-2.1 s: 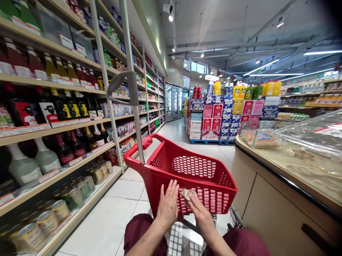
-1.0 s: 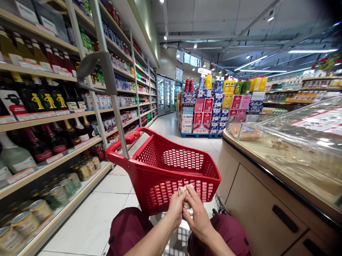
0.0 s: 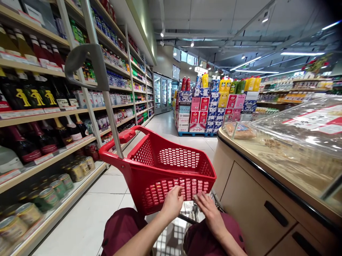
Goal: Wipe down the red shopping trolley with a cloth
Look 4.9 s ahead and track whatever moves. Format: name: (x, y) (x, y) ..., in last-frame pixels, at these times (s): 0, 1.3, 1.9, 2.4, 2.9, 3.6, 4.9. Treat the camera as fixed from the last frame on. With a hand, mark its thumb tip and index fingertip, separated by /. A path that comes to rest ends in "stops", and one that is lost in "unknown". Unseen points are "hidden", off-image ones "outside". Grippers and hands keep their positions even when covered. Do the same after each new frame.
small white cloth: hidden (171, 173) (147, 172) (130, 166) (135, 177) (141, 163) (184, 170)
left hand: (181, 195)/(185, 189) (149, 197)/(155, 180) (132, 197)/(135, 179) (118, 195)/(118, 177) (118, 192)/(119, 174) (136, 171)/(138, 156) (154, 182)/(157, 165)
right hand: (205, 200)/(197, 192) (169, 189)/(160, 184) (149, 187)/(140, 181) (130, 181)/(121, 175) (133, 182)/(124, 177) (146, 168)/(141, 163) (193, 178)/(186, 169)

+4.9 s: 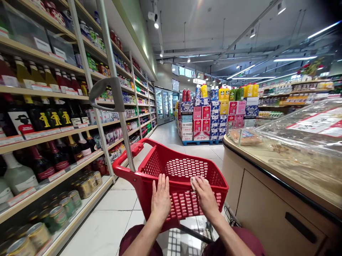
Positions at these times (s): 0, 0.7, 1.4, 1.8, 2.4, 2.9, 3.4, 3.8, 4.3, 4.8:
small white cloth: (194, 182) (196, 181) (196, 181) (190, 181) (188, 181) (207, 182) (188, 183) (203, 182) (186, 184) (188, 181)
right hand: (205, 190)/(197, 180) (204, 189)/(195, 177) (200, 189)/(192, 177) (196, 189)/(188, 178) (194, 188)/(186, 178) (207, 190)/(199, 178) (197, 190)/(189, 179) (212, 192)/(204, 180) (198, 191)/(189, 181) (194, 190)/(186, 179)

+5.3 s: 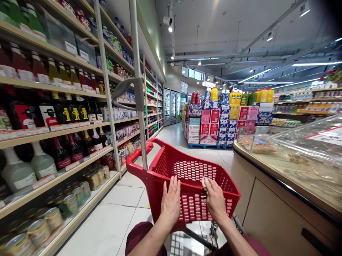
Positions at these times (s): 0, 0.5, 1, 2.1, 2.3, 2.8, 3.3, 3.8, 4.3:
small white cloth: (205, 183) (219, 186) (208, 184) (175, 179) (199, 180) (185, 178) (159, 172) (176, 176) (189, 181)
left hand: (175, 197)/(179, 181) (177, 198)/(180, 181) (177, 198)/(180, 181) (166, 192)/(168, 176) (167, 194)/(169, 176) (161, 191)/(162, 173) (142, 191)/(152, 179) (162, 185)/(167, 171) (176, 191)/(178, 175)
right hand: (207, 191)/(199, 179) (221, 195)/(214, 181) (214, 194)/(206, 180) (184, 189)/(175, 178) (200, 187)/(194, 176) (189, 185)/(183, 175) (163, 179)/(158, 169) (184, 185)/(177, 175) (199, 189)/(191, 179)

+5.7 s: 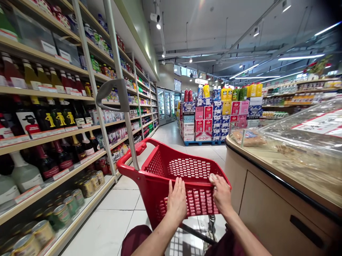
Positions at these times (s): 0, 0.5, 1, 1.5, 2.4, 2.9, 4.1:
small white cloth: (213, 178) (186, 183) (194, 180) (197, 181) (197, 186) (174, 198) (134, 197)
left hand: (183, 198)/(184, 181) (178, 195)/(179, 180) (162, 193)/(163, 175) (158, 194)/(160, 176) (160, 193)/(161, 175) (156, 195)/(159, 177) (122, 188)/(127, 171)
right hand: (214, 187)/(207, 176) (197, 189)/(189, 180) (199, 189)/(190, 178) (200, 190)/(192, 180) (203, 200)/(195, 192) (179, 202)/(171, 195) (137, 204)/(129, 200)

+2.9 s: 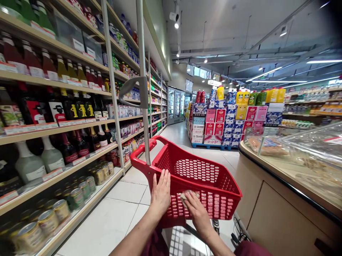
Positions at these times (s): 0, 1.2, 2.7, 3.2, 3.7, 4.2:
small white cloth: (185, 196) (148, 190) (144, 128) (147, 127) (148, 162) (157, 176)
left hand: (167, 191)/(171, 174) (137, 180)/(142, 164) (140, 184)/(142, 165) (139, 186)/(141, 164) (140, 185)/(141, 164) (142, 178)/(143, 164)
right hand: (189, 201)/(182, 194) (150, 196)/(143, 192) (150, 138)/(140, 132) (149, 139)/(139, 133) (151, 165)/(141, 161) (164, 182)/(154, 176)

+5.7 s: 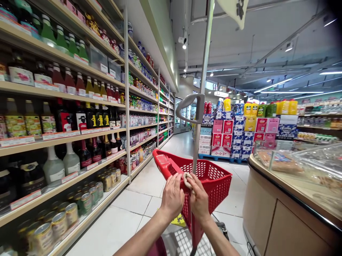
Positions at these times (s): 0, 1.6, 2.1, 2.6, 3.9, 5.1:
red shopping trolley: (195, 183) (189, 187) (184, 188) (181, 192) (183, 193) (183, 193)
small white cloth: (187, 180) hidden (178, 170) hidden (193, 178) (212, 184)
left hand: (180, 191)/(183, 175) (204, 180)/(203, 165) (177, 173)/(181, 171) (189, 180)/(191, 177) (184, 179)/(189, 174) (204, 183)/(208, 182)

